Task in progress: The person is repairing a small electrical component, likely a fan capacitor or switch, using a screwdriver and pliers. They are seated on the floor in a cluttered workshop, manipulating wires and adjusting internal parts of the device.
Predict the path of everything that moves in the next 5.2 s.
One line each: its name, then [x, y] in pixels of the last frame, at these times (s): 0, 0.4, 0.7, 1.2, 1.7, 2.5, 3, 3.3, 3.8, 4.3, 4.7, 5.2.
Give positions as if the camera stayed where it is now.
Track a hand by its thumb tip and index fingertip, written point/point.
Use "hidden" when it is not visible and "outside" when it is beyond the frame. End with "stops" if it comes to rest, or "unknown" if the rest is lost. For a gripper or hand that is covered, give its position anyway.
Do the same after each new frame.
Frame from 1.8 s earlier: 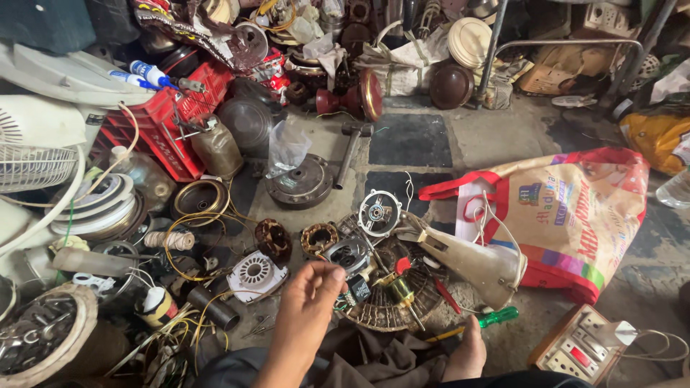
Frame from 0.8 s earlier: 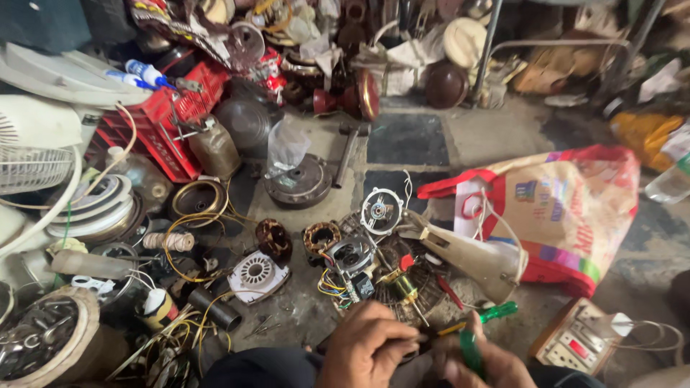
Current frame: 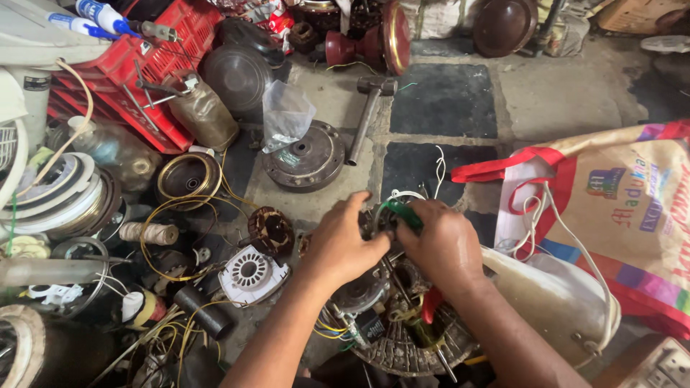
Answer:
green-handled screwdriver: [405, 217] [401, 208] [538, 200] [460, 252] [450, 250] [451, 251] [451, 253] [449, 251] [451, 255] [443, 233] [422, 238] hidden
round silver fan motor end cover: [397, 213] [395, 207] [399, 218] [399, 220] [398, 219] [399, 217] [398, 218] [397, 217] [398, 218] [398, 218] [398, 224] [391, 228]
left hand: [387, 233]/[366, 191] [385, 217]/[379, 203] [383, 217]/[379, 206] [382, 218]/[375, 205] [385, 217]/[375, 207] [385, 218]/[376, 208] [386, 219]/[377, 206] [385, 220]/[378, 205] [385, 219]/[378, 206] [383, 221]/[380, 205] [388, 229]/[381, 205] [387, 222]/[376, 199]
right hand: [401, 225]/[409, 207] [401, 218]/[409, 204] [503, 202]/[502, 198] [445, 251]/[446, 235] [435, 249]/[435, 227] [435, 248]/[436, 229] [436, 250]/[435, 231] [433, 247]/[434, 230] [434, 250]/[435, 233] [427, 229]/[432, 219] [425, 242]/[427, 236] [416, 235]/[427, 233]

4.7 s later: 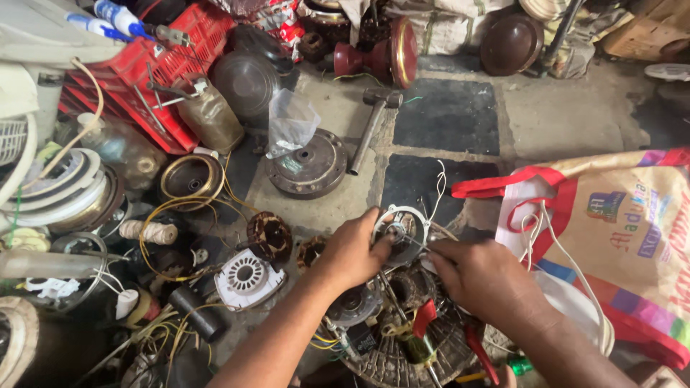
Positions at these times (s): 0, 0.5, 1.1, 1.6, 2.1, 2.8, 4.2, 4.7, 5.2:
green-handled screwdriver: [425, 249] hidden hidden [412, 240] [407, 238] hidden [410, 235] [406, 232] [419, 233]
left hand: [390, 237]/[385, 213] [390, 230]/[380, 206] [389, 230]/[381, 210] [385, 227]/[379, 213] [388, 228]/[378, 203] [388, 229]/[383, 212] [385, 224]/[381, 207] stops
right hand: [427, 253]/[430, 247] [418, 246]/[430, 244] [420, 252]/[424, 250] [418, 256]/[417, 241] [419, 255]/[413, 238] [414, 255]/[408, 244] [422, 257]/[421, 237] [421, 246]/[412, 232] [428, 246]/[426, 236]

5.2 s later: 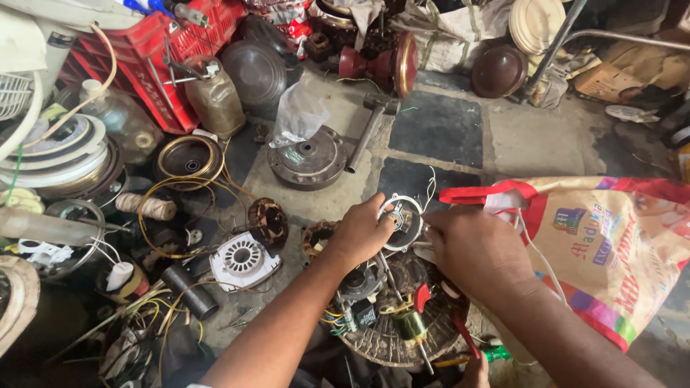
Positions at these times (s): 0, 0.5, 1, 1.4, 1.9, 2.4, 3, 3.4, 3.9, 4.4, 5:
green-handled screwdriver: [425, 225] [412, 224] [411, 225] [411, 226] [411, 227] [409, 227] [419, 236] [425, 241] [433, 248] stops
right hand: [433, 236]/[430, 229] [425, 243]/[419, 233] [421, 247]/[421, 239] [423, 249]/[418, 232] [424, 246]/[417, 229] [421, 247]/[417, 232] [413, 245]/[414, 242] [431, 267]/[431, 264] [428, 257]/[426, 239] [422, 251]/[422, 236] [416, 258]/[415, 238]

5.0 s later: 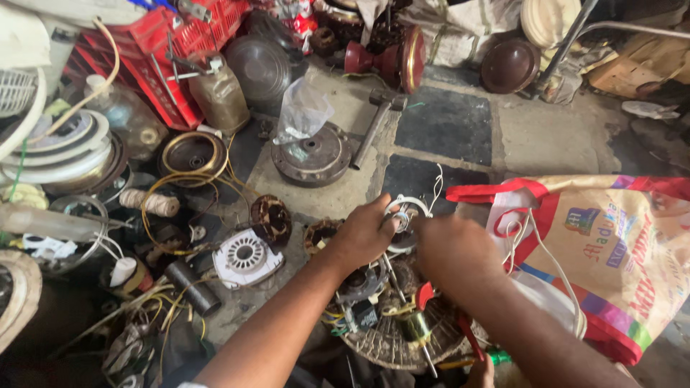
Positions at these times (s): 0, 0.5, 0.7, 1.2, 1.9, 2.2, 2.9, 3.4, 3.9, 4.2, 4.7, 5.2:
green-handled screwdriver: [441, 245] [442, 243] [458, 252] [460, 253] [456, 252] [444, 244] [455, 247] stops
right hand: [421, 258]/[420, 237] [436, 253]/[442, 232] [447, 250]/[451, 230] [450, 256]/[451, 238] [443, 252]/[447, 238] [434, 248]/[438, 229] [446, 252]/[449, 236] [444, 251]/[448, 235] [442, 249]/[446, 236] [438, 246]/[442, 230] [445, 251]/[448, 236] [444, 249]/[447, 235]

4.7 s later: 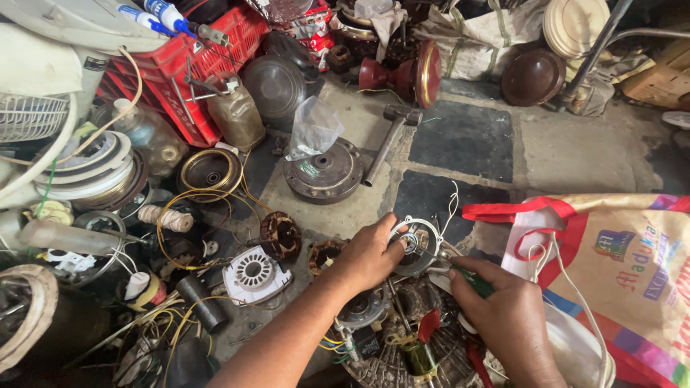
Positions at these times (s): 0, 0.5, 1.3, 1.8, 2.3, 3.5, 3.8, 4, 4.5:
green-handled screwdriver: [464, 275] [464, 274] [467, 239] [470, 267] [467, 267] [434, 248] [421, 242] [422, 241] [425, 246]
right hand: [454, 278]/[458, 261] [452, 276]/[456, 260] [449, 247]/[451, 234] [455, 271]/[460, 255] [454, 271]/[459, 257] [426, 248]/[430, 237] [435, 253]/[443, 254] [427, 247]/[433, 242] [431, 258]/[435, 249]

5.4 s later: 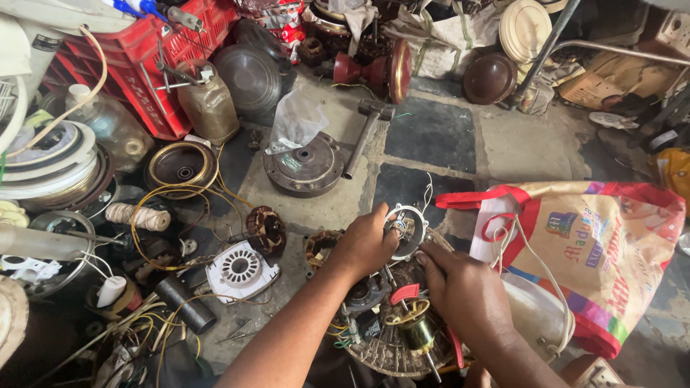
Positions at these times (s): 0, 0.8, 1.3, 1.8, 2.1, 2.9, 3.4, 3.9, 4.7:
green-handled screwdriver: [416, 247] hidden hidden [418, 246] [415, 243] [415, 243] [434, 257] [433, 255] [428, 244]
right hand: [426, 264]/[426, 248] [424, 258]/[428, 247] [417, 244]/[419, 240] [429, 263]/[425, 247] [426, 263]/[421, 246] [425, 258]/[423, 246] [433, 264]/[431, 247] [427, 260]/[426, 245] [440, 254]/[436, 252]

